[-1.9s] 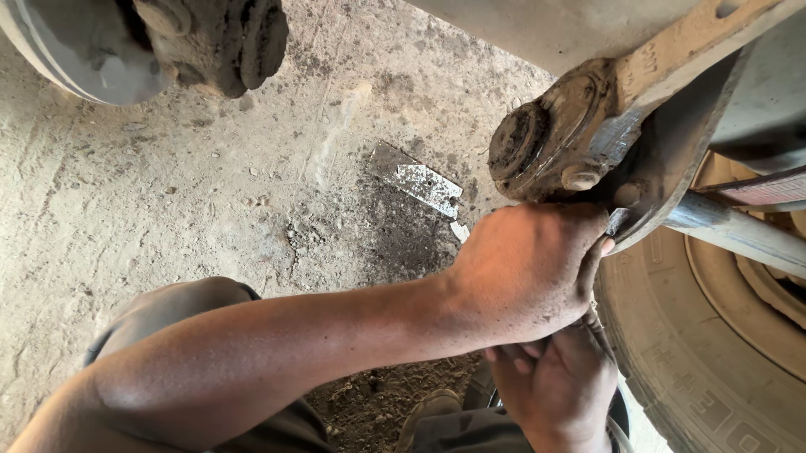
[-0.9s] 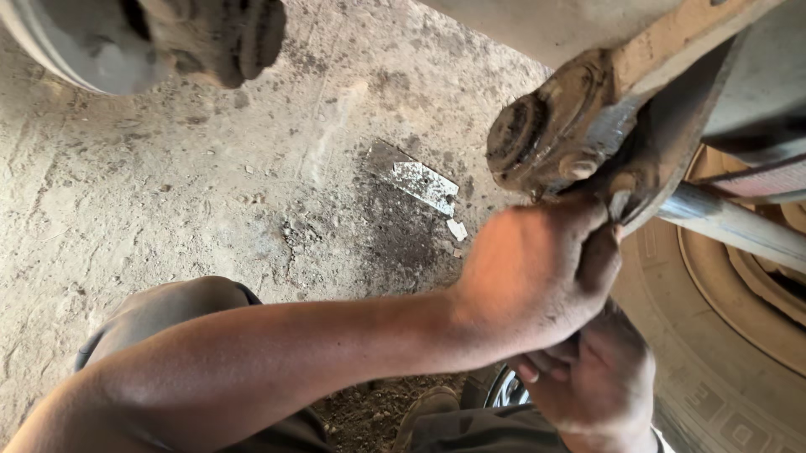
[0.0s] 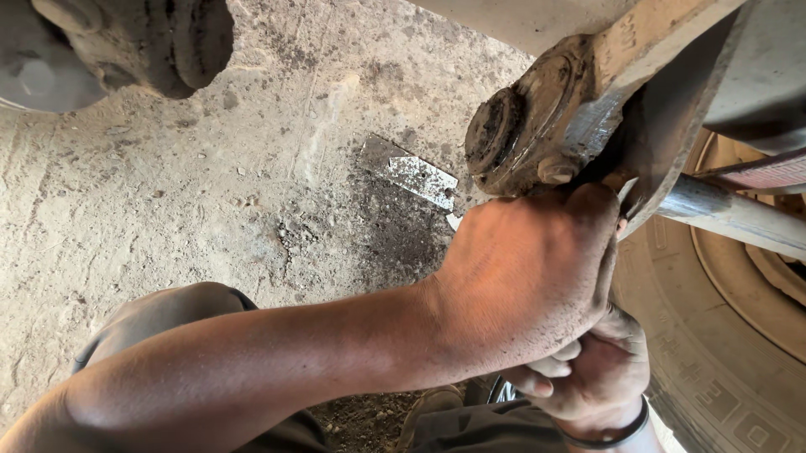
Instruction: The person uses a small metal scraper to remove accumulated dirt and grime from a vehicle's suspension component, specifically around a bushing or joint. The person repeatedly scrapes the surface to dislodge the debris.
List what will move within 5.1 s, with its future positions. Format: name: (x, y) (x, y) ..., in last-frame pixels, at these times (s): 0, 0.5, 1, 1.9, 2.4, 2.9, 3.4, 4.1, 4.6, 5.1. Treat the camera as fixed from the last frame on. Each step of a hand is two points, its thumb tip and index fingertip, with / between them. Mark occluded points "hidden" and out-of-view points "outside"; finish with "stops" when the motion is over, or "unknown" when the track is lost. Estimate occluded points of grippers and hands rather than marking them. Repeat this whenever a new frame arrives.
flat metal scraper: (626, 193) (614, 208) (610, 207) (621, 204) (624, 206) (621, 204) (603, 208) (630, 188) (612, 208) (616, 206)
left hand: (608, 226)/(598, 222) (579, 240)/(588, 216) (591, 239)/(577, 240) (612, 240)/(593, 238) (604, 241)/(584, 248) (598, 234)/(581, 241) (583, 238)/(583, 223) (613, 232)/(605, 215) (595, 238)/(588, 234) (592, 240)/(588, 235)
right hand: (591, 292)/(581, 328) (559, 306)/(558, 338) (573, 297)/(551, 332) (594, 282)/(570, 336) (598, 289)/(554, 319) (589, 278)/(554, 333) (551, 290)/(545, 328) (599, 284)/(583, 340) (561, 309)/(562, 344) (564, 304)/(576, 347)

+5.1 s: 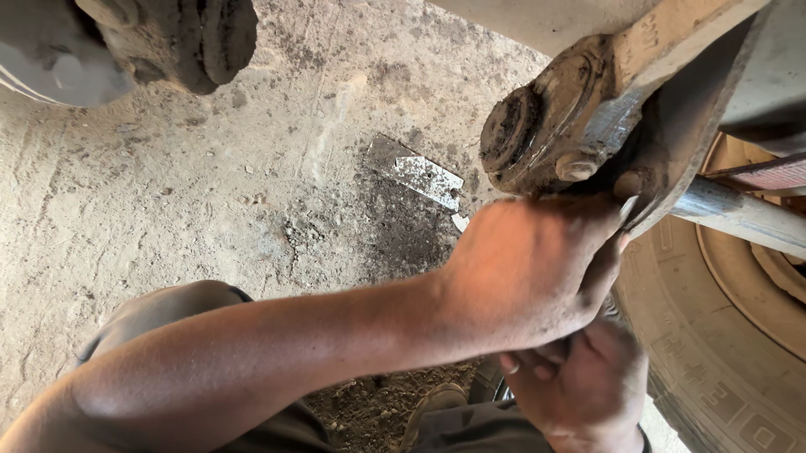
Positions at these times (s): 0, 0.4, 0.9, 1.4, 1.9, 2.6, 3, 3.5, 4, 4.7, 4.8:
flat metal scraper: (627, 209) (624, 212) (626, 199) (627, 207) (621, 202) (594, 333) (598, 326) (619, 338) (611, 316) (674, 331) (695, 334)
left hand: (604, 241)/(599, 237) (607, 240)/(594, 248) (608, 222)/(603, 231) (608, 230)/(601, 228) (607, 229)/(594, 232) (614, 225)/(612, 258) (584, 228)/(603, 273) (632, 237)/(618, 279) (594, 219)/(606, 256) (624, 227)/(610, 250) (632, 199)/(616, 227)
right hand: (573, 305)/(585, 347) (512, 333)/(526, 342) (569, 290)/(569, 322) (568, 276)/(566, 321) (575, 280)/(574, 322) (622, 289)/(572, 351) (622, 280)/(590, 334) (653, 296)/(614, 337) (658, 271)/(612, 346) (636, 284)/(650, 275) (650, 287)/(665, 278)

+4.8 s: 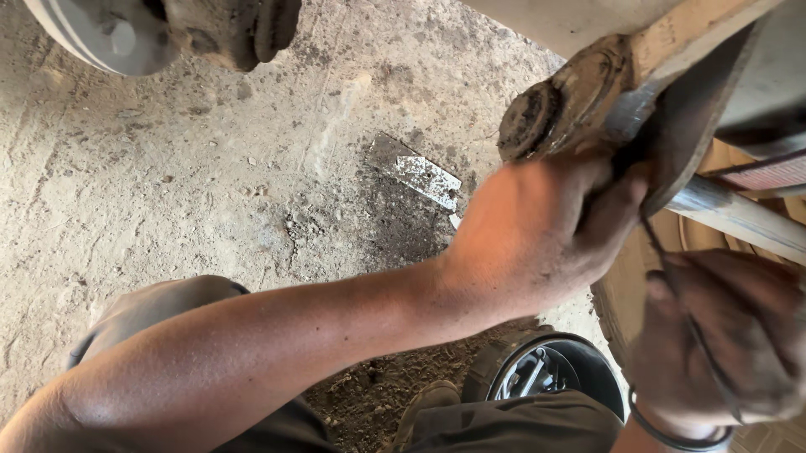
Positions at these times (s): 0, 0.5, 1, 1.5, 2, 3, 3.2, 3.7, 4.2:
flat metal scraper: (689, 317) (688, 276) (704, 309) (677, 295) (681, 283) (716, 321) (689, 317) (706, 312) hidden
left hand: (637, 188)/(619, 217) (643, 97)/(637, 8) (636, 95)/(633, 37) (645, 87)/(644, 24) (649, 88)/(647, 20) (645, 95)/(650, 19) (647, 91)/(646, 28) (646, 91)/(647, 20) (653, 89)/(652, 21)
right hand: (647, 275)/(661, 266) (659, 263)/(672, 254) (654, 254)/(663, 248) (650, 246)/(656, 242) (649, 245)/(652, 241) (681, 288)/(688, 285) (668, 270)/(661, 262) (672, 261)/(679, 255) (716, 236)/(722, 227)

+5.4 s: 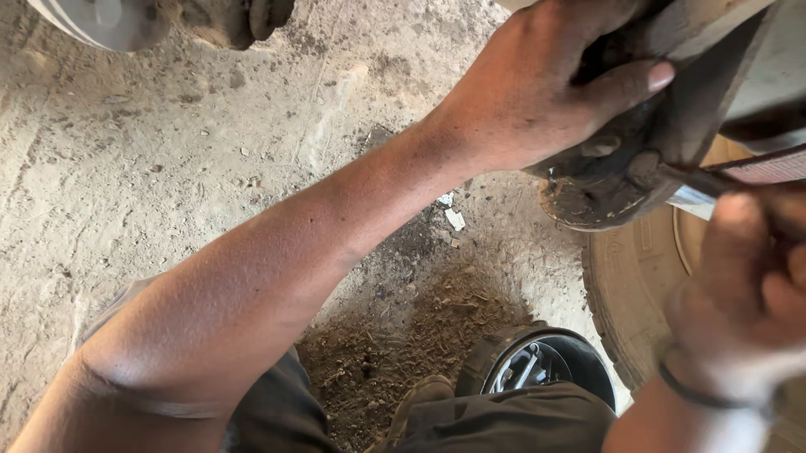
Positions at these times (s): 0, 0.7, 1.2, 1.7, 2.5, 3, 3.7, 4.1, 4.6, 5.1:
flat metal scraper: (718, 186) (732, 194) (740, 200) (726, 189) (695, 147) (700, 159) (718, 180) (755, 180) (731, 181) (712, 192)
left hand: (656, 80)/(651, 11) (652, 78)/(650, 2) (655, 83)/(656, 13) (649, 82)/(646, 14) (661, 81)/(665, 12) (659, 75)/(666, 11) (673, 80)/(673, 12) (670, 77)/(674, 14) (670, 78)/(668, 14) (670, 80)/(667, 13)
right hand: (707, 204)/(714, 207) (720, 200)/(715, 207) (715, 219)/(697, 222) (733, 207)/(710, 206) (722, 154)/(713, 164) (722, 171)/(722, 180) (740, 207)/(734, 213) (744, 219)/(738, 221) (741, 234)/(734, 237) (731, 199)/(725, 200)

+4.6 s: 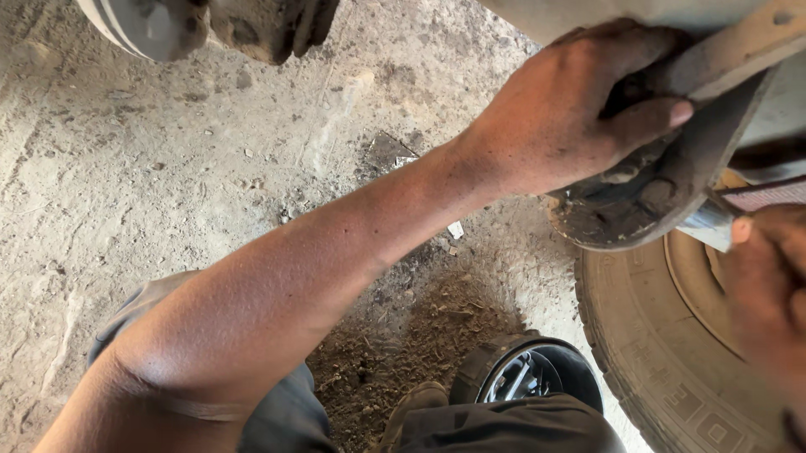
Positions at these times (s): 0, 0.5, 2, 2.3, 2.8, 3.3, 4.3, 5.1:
flat metal scraper: (728, 208) (710, 216) (715, 192) (745, 117) (786, 95) (792, 98) outside (801, 98)
left hand: (683, 113)/(682, 54) (682, 115)/(681, 53) (671, 108)/(672, 53) (668, 106)/(667, 48) (662, 105)/(659, 53) (660, 100)/(655, 48) (649, 99)/(644, 45) (649, 105)/(646, 49)
right hand: (736, 257)/(729, 260) (728, 225)/(722, 224) (720, 184)/(718, 187) (715, 119)/(711, 113) (735, 96)/(728, 108) (714, 97)/(720, 114) (710, 91)/(718, 100) (720, 113)/(714, 119)

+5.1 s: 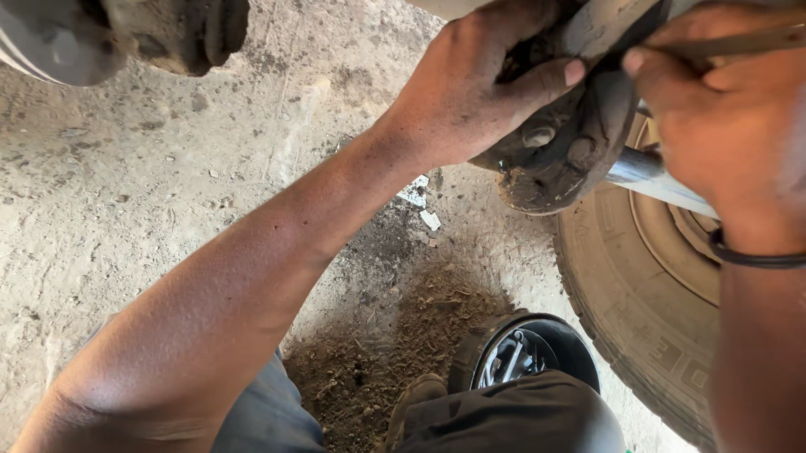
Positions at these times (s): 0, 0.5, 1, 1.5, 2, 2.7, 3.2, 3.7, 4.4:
flat metal scraper: (712, 48) (677, 125) (702, 67) (708, 47) (721, 50) (717, 61) (671, 83) (677, 92) (668, 166)
right hand: (640, 73)/(637, 80) (596, 99)/(614, 108) (613, 85)/(622, 93) (624, 66)/(642, 73) (667, 62)/(673, 80) (640, 65)/(651, 76) (617, 85)/(630, 98) (627, 96)/(632, 110) (613, 141)/(622, 160)

